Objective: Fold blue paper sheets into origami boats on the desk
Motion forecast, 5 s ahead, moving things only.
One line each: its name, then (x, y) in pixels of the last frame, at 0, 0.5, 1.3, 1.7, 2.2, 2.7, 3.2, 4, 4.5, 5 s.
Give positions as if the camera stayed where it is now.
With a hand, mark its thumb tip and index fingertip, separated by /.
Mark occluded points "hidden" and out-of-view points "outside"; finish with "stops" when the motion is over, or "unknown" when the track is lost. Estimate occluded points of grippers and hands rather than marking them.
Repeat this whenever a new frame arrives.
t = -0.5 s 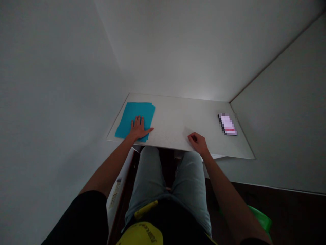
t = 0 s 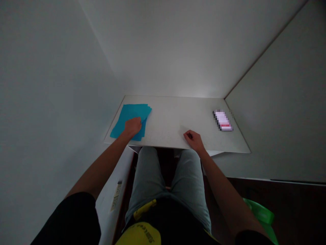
blue paper sheet: (133, 117) (161, 118) (173, 132) (174, 138) (175, 133) (176, 131) (178, 135) (178, 136) (178, 139) (178, 141)
left hand: (141, 122)/(141, 122) (144, 109)/(143, 111) (162, 157)/(165, 135) (159, 147)/(165, 138) (163, 135)/(159, 125) (176, 134)/(173, 124) (174, 138)/(174, 129) (166, 128)/(165, 127) (169, 137)/(174, 132) (174, 152)/(177, 138)
right hand: (184, 135)/(186, 137) (188, 132)/(188, 133) (184, 156)/(182, 142) (188, 153)/(185, 139) (188, 137)/(191, 132) (180, 136)/(179, 128) (180, 151)/(185, 134) (191, 134)/(191, 140) (188, 138)/(183, 131) (179, 153)/(180, 135)

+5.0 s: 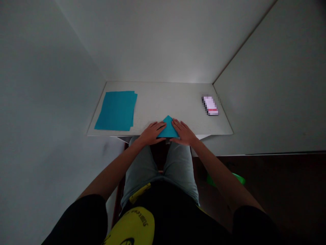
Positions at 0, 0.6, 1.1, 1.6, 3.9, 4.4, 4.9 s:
left hand: (165, 139)/(167, 125) (161, 132)/(163, 130) stops
right hand: (170, 140)/(170, 122) (175, 132)/(173, 128) (176, 129)/(173, 129) (177, 128)/(175, 130) (169, 132)/(167, 124) (169, 132)/(167, 124) (167, 137)/(167, 124)

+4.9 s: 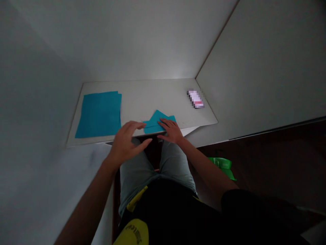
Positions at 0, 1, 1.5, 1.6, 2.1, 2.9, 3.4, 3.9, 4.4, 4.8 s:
blue paper sheet: (158, 122) (157, 120) (158, 124) (158, 125) (158, 126) (159, 128) (159, 131) (159, 128) (158, 126) (161, 115)
left hand: (150, 138)/(147, 125) (145, 119)/(143, 117) (143, 131)/(145, 123) (142, 128)/(145, 123) (146, 122)/(144, 118) (147, 127)/(143, 120) (147, 127)/(145, 121) (146, 128)/(147, 126) (145, 128)/(145, 128) (149, 124)/(148, 122)
right hand: (158, 135)/(157, 122) (168, 116)/(168, 110) (160, 137)/(157, 125) (161, 139)/(158, 126) (167, 136)/(160, 127) (170, 126)/(168, 118) (169, 125)/(170, 122) (171, 131)/(167, 124) (171, 126)/(170, 126) (171, 116)/(174, 113)

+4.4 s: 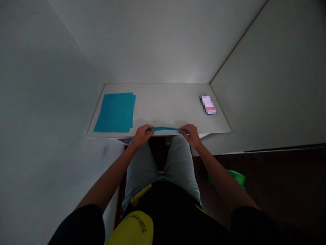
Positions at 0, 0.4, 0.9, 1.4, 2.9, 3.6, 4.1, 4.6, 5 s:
blue paper sheet: (167, 129) (171, 118) (169, 119) (169, 120) (164, 123) (164, 124) (165, 121) stops
left hand: (155, 130)/(154, 129) (158, 126)/(158, 124) (158, 126)/(157, 125) (158, 125)/(155, 126) (160, 120)/(160, 114) (157, 123)/(162, 117) (158, 121)/(160, 111) (160, 120)/(159, 111) (159, 116)/(161, 113)
right hand: (180, 130)/(179, 130) (181, 120)/(184, 117) (180, 123)/(180, 121) (180, 123)/(180, 120) (169, 122)/(166, 112) (170, 126)/(166, 119) (167, 130)/(167, 126) (160, 125)/(160, 123) (159, 123)/(159, 119)

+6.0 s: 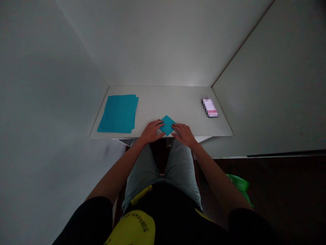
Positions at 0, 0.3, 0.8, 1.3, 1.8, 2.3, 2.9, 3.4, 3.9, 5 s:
blue paper sheet: (168, 125) (168, 129) (168, 131) (168, 135) (170, 126) (168, 122) stops
left hand: (165, 133)/(166, 125) (163, 131)/(164, 129) (163, 130)/(167, 123) (161, 136)/(166, 132) (162, 123)/(164, 123) (165, 125)/(165, 124) (170, 130)/(167, 122) (169, 130)/(167, 120) (166, 128)/(167, 119) (166, 125)/(164, 119)
right hand: (173, 134)/(172, 127) (174, 132)/(173, 126) (175, 130)/(171, 124) (174, 138)/(170, 131) (178, 122)/(174, 122) (172, 122)/(174, 121) (167, 127)/(166, 121) (168, 126)/(168, 118) (168, 126)/(167, 118) (171, 123)/(172, 121)

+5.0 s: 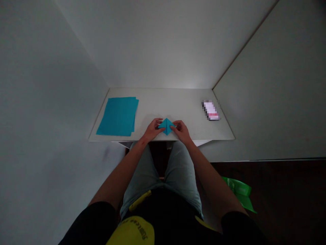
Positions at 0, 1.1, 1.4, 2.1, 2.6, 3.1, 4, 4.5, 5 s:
blue paper sheet: (167, 126) (168, 120) (168, 122) (167, 124) (164, 125) (167, 127) (194, 95) stops
left hand: (166, 128)/(164, 122) (158, 119)/(156, 122) (162, 122)/(158, 122) (155, 117)/(156, 123) (159, 119)/(156, 120) (161, 121)/(160, 117) (162, 123)/(162, 123) (140, 128)/(136, 121) (125, 140)/(128, 136)
right hand: (171, 126)/(172, 124) (177, 121)/(179, 125) (176, 122)/(180, 125) (180, 121)/(176, 124) (169, 133)/(169, 130) (176, 138)/(172, 136) (185, 106)/(184, 102) (172, 118)/(172, 118) (172, 119)/(172, 120)

